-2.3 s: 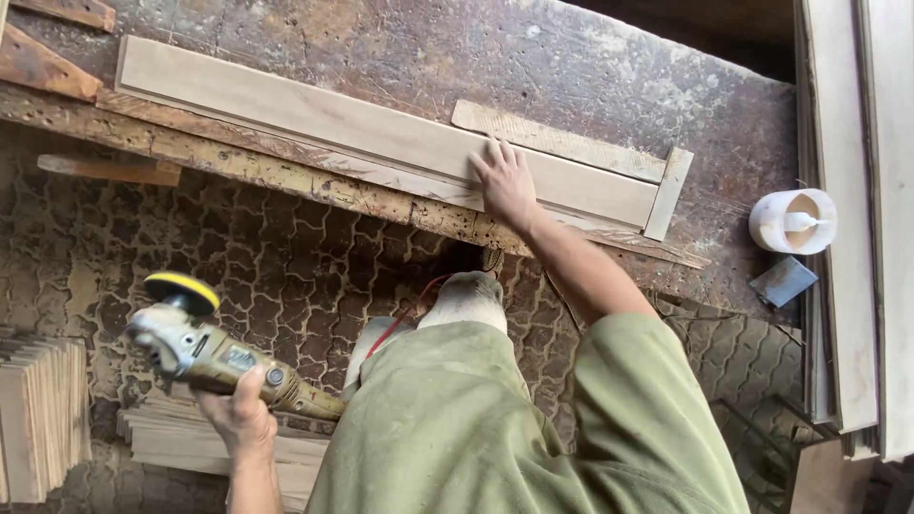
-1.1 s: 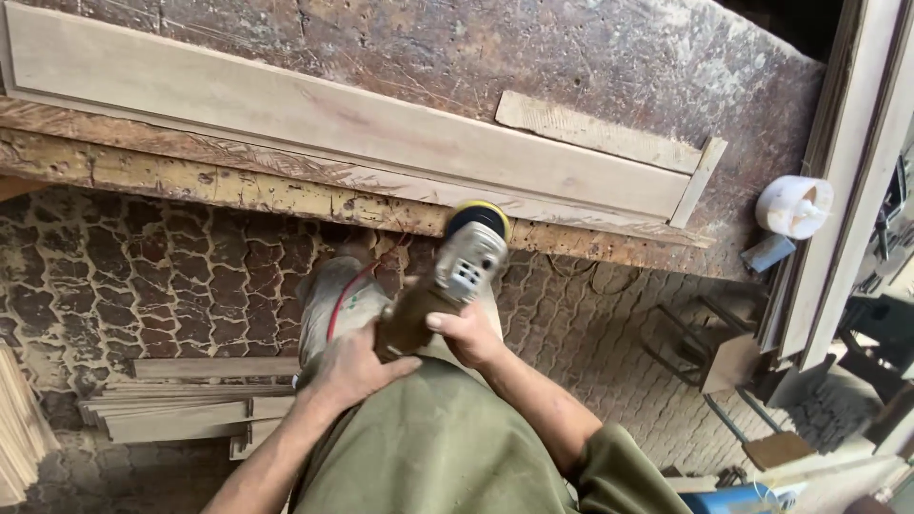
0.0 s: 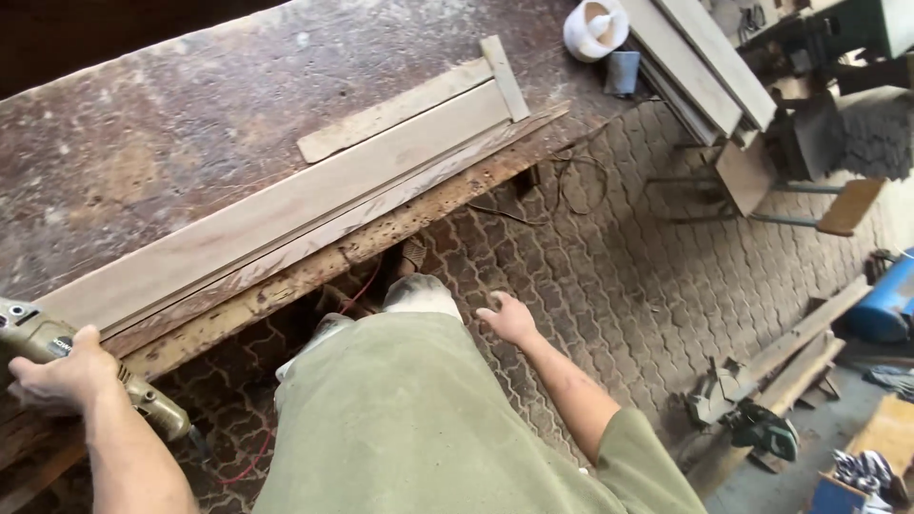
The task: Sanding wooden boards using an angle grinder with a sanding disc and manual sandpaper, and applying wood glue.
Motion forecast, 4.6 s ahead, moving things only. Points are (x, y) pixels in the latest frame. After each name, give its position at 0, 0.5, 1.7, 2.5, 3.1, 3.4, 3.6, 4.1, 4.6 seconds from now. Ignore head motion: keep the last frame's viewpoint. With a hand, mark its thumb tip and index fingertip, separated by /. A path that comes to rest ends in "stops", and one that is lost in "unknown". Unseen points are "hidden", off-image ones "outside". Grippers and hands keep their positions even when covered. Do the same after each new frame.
angle grinder with yellow sanding disc: (74, 360) hidden (177, 372) stops
small white glue bottle: (598, 24) (598, 24) (497, 169) (338, 280) (328, 293) (290, 294) (296, 283) (308, 255) (303, 262)
left hand: (81, 334)/(36, 350) (142, 323)/(120, 328) (527, 143)/(505, 142) (323, 243)/(311, 255) (285, 269)/(270, 274) (261, 263)/(247, 273) (270, 252)/(262, 263) (273, 220)/(274, 244) (263, 230)/(269, 250)
right hand: (478, 315)/(490, 297) (539, 207)/(538, 200) (602, 25)/(603, 21) (379, 162)/(373, 165) (285, 258)/(243, 210) (297, 261)/(260, 216) (306, 264)/(262, 226) (401, 199)/(371, 148) (399, 199)/(368, 147)

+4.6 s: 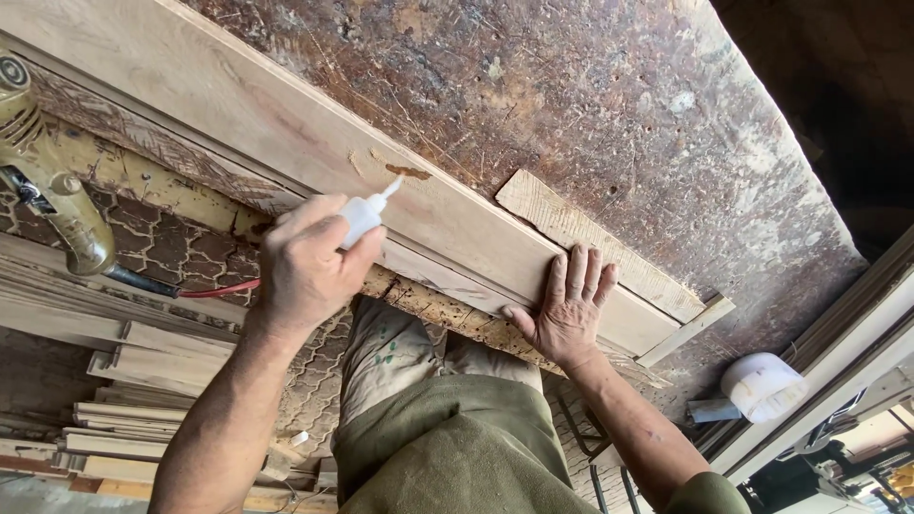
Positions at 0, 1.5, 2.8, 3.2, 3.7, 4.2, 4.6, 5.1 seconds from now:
angle grinder with yellow sanding disc: (40, 168) (40, 168) (40, 168) (40, 168) (40, 168) (40, 168) outside (311, 386)
small white glue bottle: (360, 217) (319, 212) (296, 221) (506, 373) (680, 416) (694, 413) stops
left hand: (378, 217)/(354, 243) (330, 210)/(318, 233) (294, 239)/(288, 217) (497, 385)/(504, 356) (573, 441)/(572, 413) (253, 284)/(174, 275) (5, 114)/outside outside/(257, 404)
right hand: (504, 309)/(557, 255) (504, 309)/(561, 253) (441, 290)/(495, 243) (513, 393)/(556, 345) (663, 400)/(684, 405) (657, 426)/(643, 423) (471, 374)/(473, 353) outside/(109, 407)

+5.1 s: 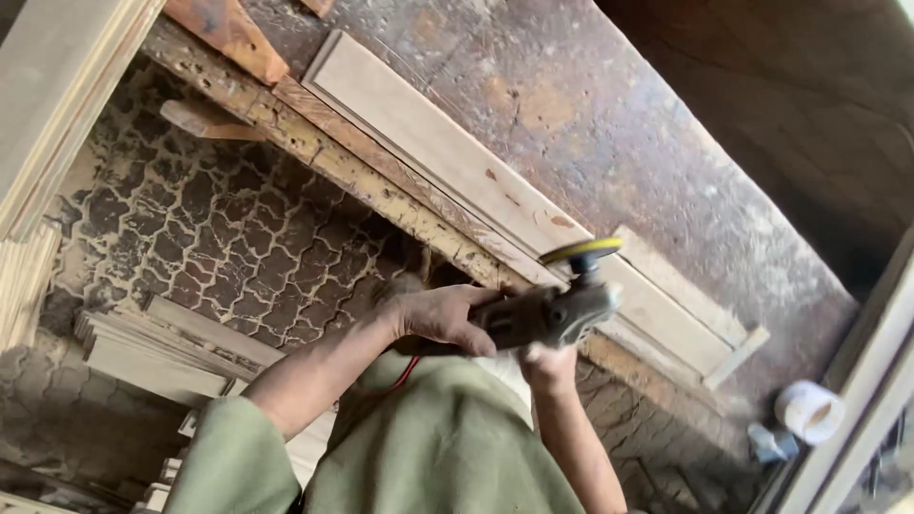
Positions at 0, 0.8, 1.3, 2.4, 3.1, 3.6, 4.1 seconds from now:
angle grinder with yellow sanding disc: (540, 310) (510, 278) (458, 229) (562, 254) (584, 283) (520, 226) (361, 125)
left hand: (487, 369)/(504, 324) (412, 353)/(394, 319) (422, 263)/(414, 250) (508, 277)/(497, 274) (522, 314)/(511, 303) (473, 256)/(466, 257) (329, 132)/(336, 161)
right hand: (492, 328)/(496, 276) (477, 279)/(507, 255) (411, 229)/(430, 212) (508, 258)/(508, 249) (540, 290)/(540, 275) (472, 246)/(479, 235) (313, 142)/(316, 137)

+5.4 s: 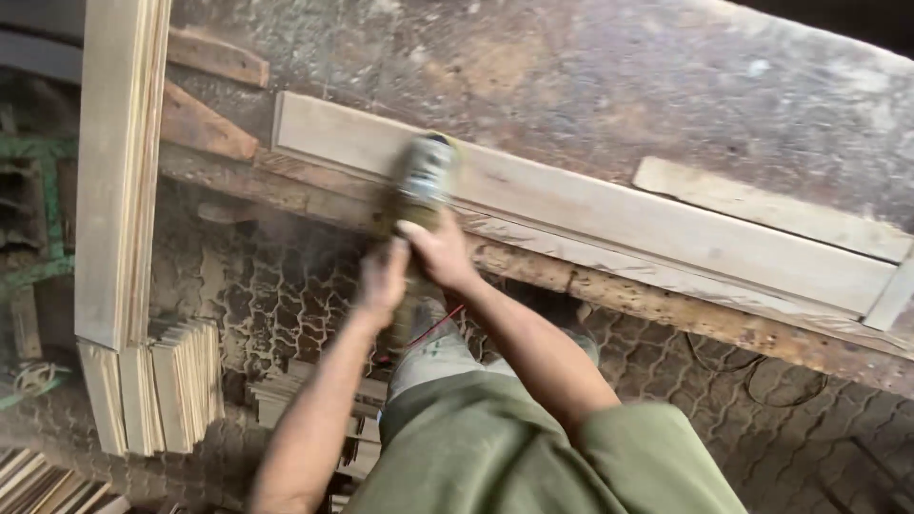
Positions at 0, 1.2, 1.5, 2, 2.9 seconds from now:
angle grinder with yellow sanding disc: (414, 207) (695, 300) (381, 214) (445, 254) (800, 342)
left hand: (415, 235)/(418, 250) (678, 322)/(650, 319) (375, 239)/(387, 247) (430, 286)/(432, 280) (811, 396)/(774, 349)
right hand: (399, 223)/(401, 209) (692, 307)/(675, 298) (361, 234)/(368, 214) (427, 271)/(443, 251) (782, 381)/(791, 345)

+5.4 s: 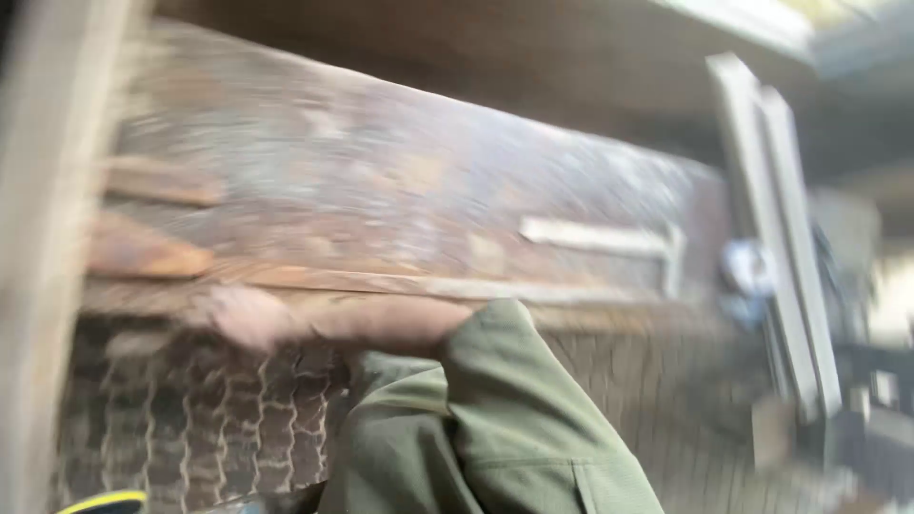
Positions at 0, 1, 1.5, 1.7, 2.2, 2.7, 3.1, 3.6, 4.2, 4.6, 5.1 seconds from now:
angle grinder with yellow sanding disc: hidden hidden hidden hidden (434, 390) (359, 452) (371, 422) (321, 392) (271, 266) (236, 345) hidden
long pale wooden board with small knot: (803, 250) (803, 250) (804, 249) (824, 247) (636, 255) (461, 263) stops
right hand: (206, 339)/(186, 317) (796, 280)/(816, 269) (793, 286)/(824, 255) (815, 283)/(845, 252) (686, 302)/(683, 254) (519, 292)/(508, 259) (504, 335)/(509, 314) (416, 447)/(374, 420) (319, 371)/(337, 366) (437, 352)/(433, 332) (642, 352)/(646, 350)

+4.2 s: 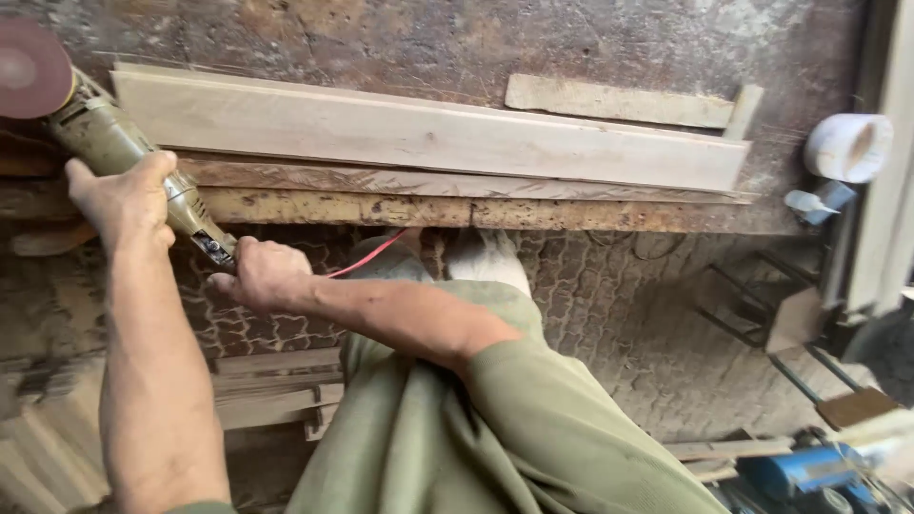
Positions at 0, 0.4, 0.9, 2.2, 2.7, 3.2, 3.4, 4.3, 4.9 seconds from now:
angle grinder with yellow sanding disc: (114, 146) (145, 233) hidden hidden hidden hidden (166, 177) stops
long pale wooden board with small knot: (431, 134) (431, 134) (431, 134) (478, 143) (429, 142) stops
small white glue bottle: (805, 203) (805, 203) (805, 203) (805, 203) (815, 211) (773, 213) (684, 214) (395, 165) (395, 162)
left hand: (163, 162)/(86, 149) (161, 167)/(134, 174) (294, 172)/(269, 178) (400, 160)/(396, 152) (715, 196)/(733, 162) (784, 225)/(783, 202) (703, 222)/(695, 202) (411, 164)/(404, 175) (404, 160)/(401, 175)
right hand: (219, 280)/(254, 269) (382, 257)/(384, 228) (663, 258)/(671, 254) (666, 214)/(719, 175) (803, 214)/(836, 207) (883, 192)/(874, 192) (849, 167)/(844, 162) (596, 190)/(597, 187) (559, 184)/(562, 183)

